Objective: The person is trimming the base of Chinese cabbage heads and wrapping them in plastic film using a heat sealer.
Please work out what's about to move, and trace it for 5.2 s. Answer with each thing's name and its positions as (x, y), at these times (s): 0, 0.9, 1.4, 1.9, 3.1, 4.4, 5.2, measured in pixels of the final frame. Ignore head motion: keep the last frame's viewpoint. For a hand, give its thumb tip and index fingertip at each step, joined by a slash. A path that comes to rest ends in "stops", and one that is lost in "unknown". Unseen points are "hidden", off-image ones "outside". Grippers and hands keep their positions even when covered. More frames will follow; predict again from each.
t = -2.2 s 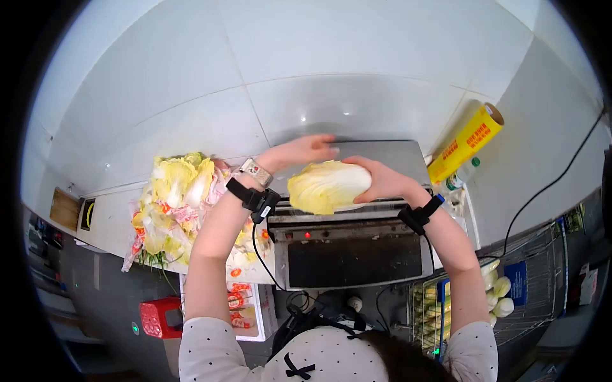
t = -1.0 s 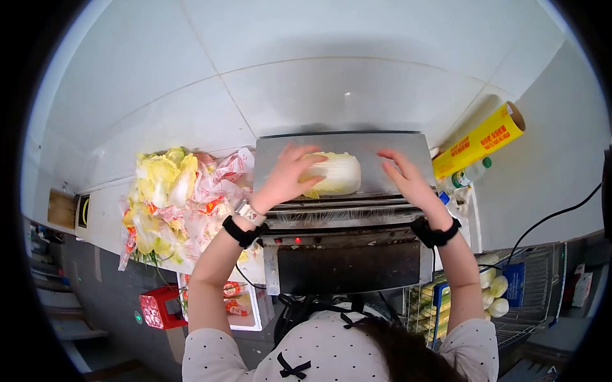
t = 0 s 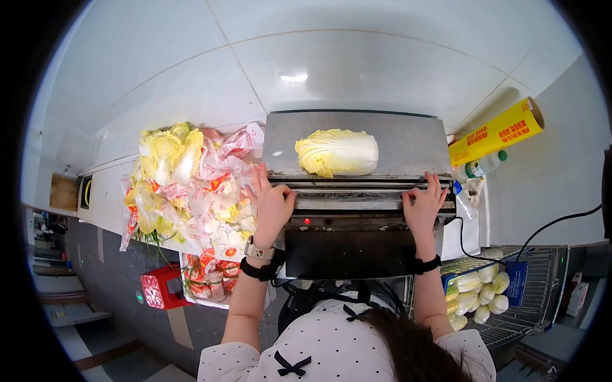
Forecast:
pale yellow Chinese cabbage: (337, 153) (337, 153) (337, 153) (337, 152) (347, 176) (337, 309) (372, 361)
sheet of clear plastic film: (346, 199) (350, 250) (342, 139) (338, 154) (347, 176) (337, 309) (368, 357)
left hand: (293, 192)/(287, 192) (260, 287)/(268, 294) (257, 98)/(263, 99) (323, 164)/(327, 136) (329, 170)/(324, 156) (332, 297)/(327, 298) (345, 336)/(331, 322)
right hand: (406, 194)/(411, 197) (434, 276)/(432, 286) (427, 104)/(427, 103) (358, 137)/(351, 131) (372, 193)/(377, 152) (373, 313)/(370, 307) (374, 371)/(367, 334)

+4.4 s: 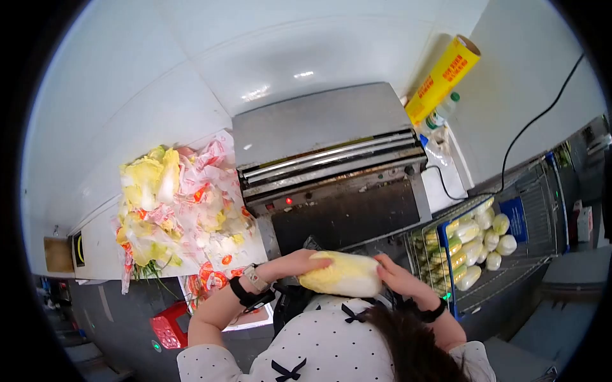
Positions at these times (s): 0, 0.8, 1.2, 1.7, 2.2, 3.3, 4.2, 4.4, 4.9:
pale yellow Chinese cabbage: (340, 274) (398, 321) (421, 326) (434, 317) (433, 317) (436, 331) (431, 328) (426, 324) (418, 326)
sheet of clear plastic film: (340, 274) (387, 311) (409, 317) (427, 310) (430, 313) (433, 328) (423, 320) (419, 318) (410, 321)
left hand: (330, 261)/(328, 267) (353, 289)/(336, 282) (391, 297)/(390, 295) (407, 293)/(411, 285) (420, 304)/(415, 305) (439, 315)/(416, 325) (429, 283)/(425, 289) (420, 296)/(425, 289) (426, 294)/(409, 290)
right hand: (376, 266)/(373, 264) (400, 326)/(377, 286) (423, 325)/(395, 293) (427, 290)/(408, 292) (428, 290)/(406, 292) (451, 330)/(406, 307) (450, 339)/(425, 293) (436, 336)/(411, 295) (407, 325)/(408, 303)

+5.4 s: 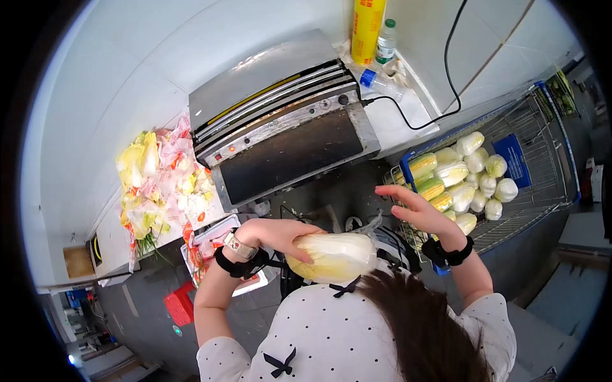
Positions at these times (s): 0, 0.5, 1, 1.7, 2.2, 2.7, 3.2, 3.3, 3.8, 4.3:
pale yellow Chinese cabbage: (333, 257) (350, 250) (339, 256) (339, 258) (341, 255) (337, 250) (342, 249) (343, 252) (350, 259) (348, 255)
sheet of clear plastic film: (338, 255) (355, 247) (347, 251) (343, 259) (350, 242) (342, 245) (346, 247) (347, 250) (353, 246) (348, 255)
left hand: (310, 264)/(328, 236) (329, 272)/(353, 221) (321, 268)/(346, 223) (322, 284)/(348, 226) (324, 283)/(351, 225) (320, 276)/(342, 223) (326, 278)/(348, 228) (325, 279)/(348, 228) (333, 289)/(356, 236) (333, 281)/(345, 211)
right hand: (392, 208)/(380, 191) (385, 234)/(372, 215) (382, 236)/(354, 219) (370, 242)/(356, 231) (374, 163)/(370, 163) (364, 255)/(368, 240) (366, 231)/(371, 222) (358, 229)/(364, 219) (335, 183)/(340, 181) (320, 227)/(321, 185)

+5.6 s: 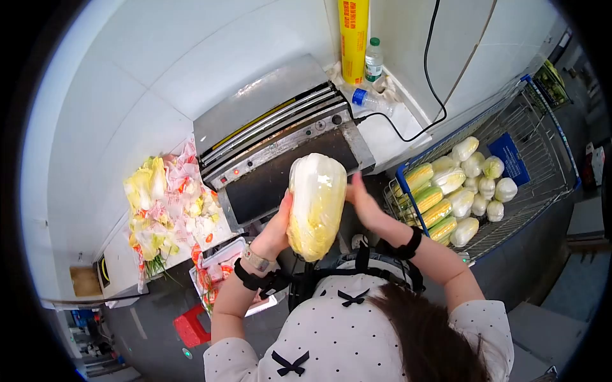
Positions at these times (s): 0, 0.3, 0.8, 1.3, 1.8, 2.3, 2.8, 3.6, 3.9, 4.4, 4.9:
pale yellow Chinese cabbage: (317, 205) (335, 223) (412, 196) (478, 219) (471, 219) (471, 219) hidden hidden hidden hidden hidden
sheet of clear plastic film: (317, 205) (335, 223) (412, 196) (478, 219) (471, 219) (471, 219) hidden hidden hidden hidden hidden
cabbage in red-and-white printed wrapper: hidden hidden hidden hidden hidden hidden (213, 297) (213, 297) (213, 297) (209, 299) (209, 317)
left hand: (284, 190)/(314, 188) (319, 198)/(337, 207) (330, 188)/(351, 222) (311, 176)/(322, 184) (307, 170)/(322, 175) (218, 245)/(244, 257) (188, 320)/(188, 316) (248, 347)/(249, 347) (255, 331)/(258, 331) (259, 331)/(262, 330) (202, 338)/(206, 344)
right hand: (357, 168)/(326, 176) (370, 180)/(339, 173) (449, 206)/(424, 193) (487, 221)/(474, 228) (489, 227)/(477, 230) (333, 209)/(329, 207) (266, 276)/(266, 268) (225, 298)/(227, 293) (218, 300)/(215, 291) (212, 301)/(212, 295) (208, 310)/(211, 309)

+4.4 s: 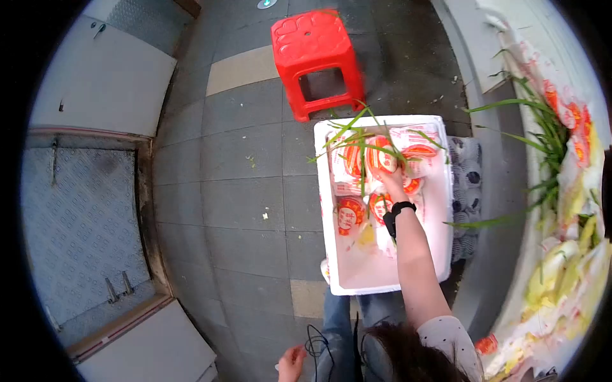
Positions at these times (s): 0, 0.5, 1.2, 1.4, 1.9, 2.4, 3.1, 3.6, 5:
cabbage in red-and-white printed wrapper: (382, 158) (370, 343) hidden hidden hidden hidden hidden hidden hidden
left hand: (301, 353)/(300, 345) outside/(282, 355) unknown
right hand: (375, 168)/(385, 161) (386, 358)/(385, 332) unknown

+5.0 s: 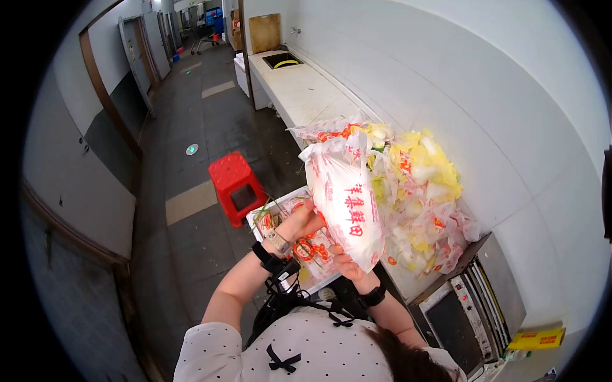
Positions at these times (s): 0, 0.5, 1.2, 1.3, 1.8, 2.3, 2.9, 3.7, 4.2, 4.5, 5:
cabbage in red-and-white printed wrapper: (346, 205) (321, 171) (331, 184) (330, 181) (324, 180) (297, 181) hidden hidden (299, 210) (310, 216) (335, 253)
left hand: (306, 199)/(338, 191) (286, 173)/(324, 169) (300, 179)/(317, 178) (301, 175)/(318, 176) (304, 179)/(306, 170) (259, 170)/(290, 164) unknown
right hand: (349, 233)/(333, 234) (350, 222)/(343, 220) (359, 166)/(361, 156) (365, 172)/(364, 163) (338, 193)/(330, 178) (374, 203)/(368, 187) (373, 193)/(383, 169) (382, 216)/(387, 202) (331, 220)/(327, 197) (353, 224)/(320, 211) (365, 261)/(341, 249)

